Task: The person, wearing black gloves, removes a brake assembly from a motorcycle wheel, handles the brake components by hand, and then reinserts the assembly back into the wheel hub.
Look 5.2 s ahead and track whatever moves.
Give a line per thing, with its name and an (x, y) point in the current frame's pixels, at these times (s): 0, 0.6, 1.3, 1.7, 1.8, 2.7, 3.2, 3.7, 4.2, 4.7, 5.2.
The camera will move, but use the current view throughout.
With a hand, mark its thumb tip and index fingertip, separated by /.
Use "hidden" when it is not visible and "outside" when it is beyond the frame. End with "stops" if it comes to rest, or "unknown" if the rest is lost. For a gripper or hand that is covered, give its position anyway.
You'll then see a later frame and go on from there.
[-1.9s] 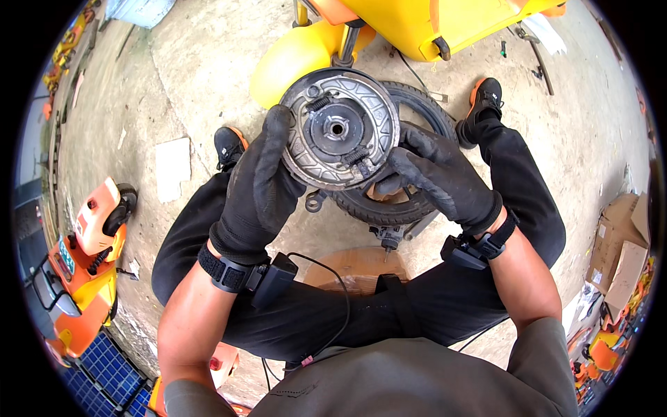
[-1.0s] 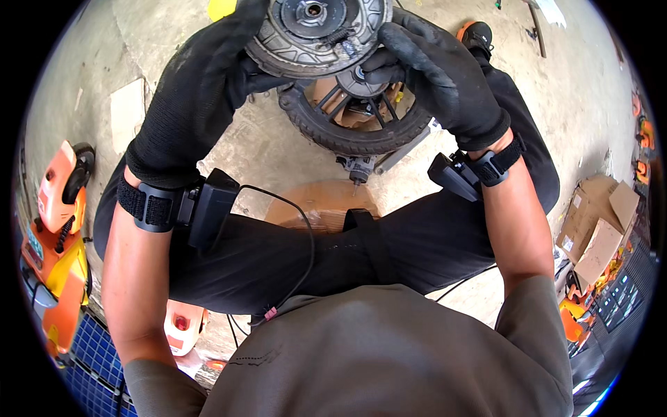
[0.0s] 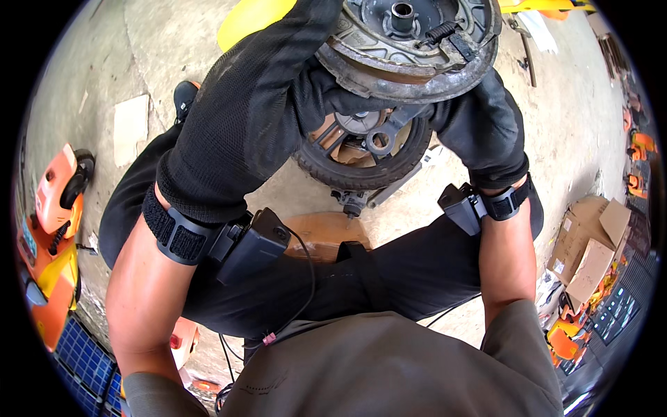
round metal drum brake assembly: (406, 31) (421, 62) (416, 73) (442, 61) (435, 60) (405, 78) (406, 74) (380, 82) (375, 101) (363, 108) (360, 107)
left hand: outside (356, 74)/(360, 53) (368, 61)/(365, 31) (310, 34)/(333, 2) (333, 66)/(344, 19) (398, 125)/(348, 73) (414, 123)/(370, 77) (76, 84)/(78, 44) (88, 87)/(86, 46) (110, 72)/(115, 26) (121, 62)/(127, 28)
right hand: (495, 76)/(443, 34) (470, 77)/(435, 48) (425, 97)/(415, 56) (450, 85)/(439, 52) (432, 100)/(433, 61) (422, 119)/(415, 84) (451, 121)/(424, 74) (412, 81)/(390, 73) (386, 88)/(374, 91) (357, 113)/(369, 96) (351, 121)/(366, 88)

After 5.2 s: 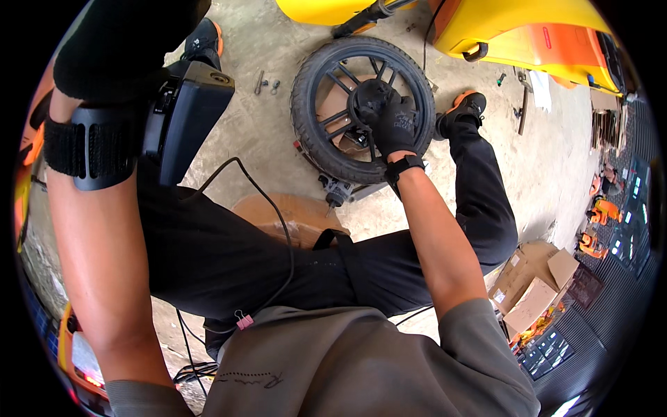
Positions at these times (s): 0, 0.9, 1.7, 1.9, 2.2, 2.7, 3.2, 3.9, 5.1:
left hand: outside outside outside outside outside outside outside (369, 109)/(350, 98) (365, 123)/(348, 107)
right hand: (360, 113)/(383, 88) (375, 113)/(392, 89) (355, 116)/(390, 91) (360, 115)/(392, 94) (354, 114)/(387, 92) (356, 120)/(386, 94) (357, 117)/(384, 97) (373, 114)/(375, 86) (373, 119)/(374, 82)

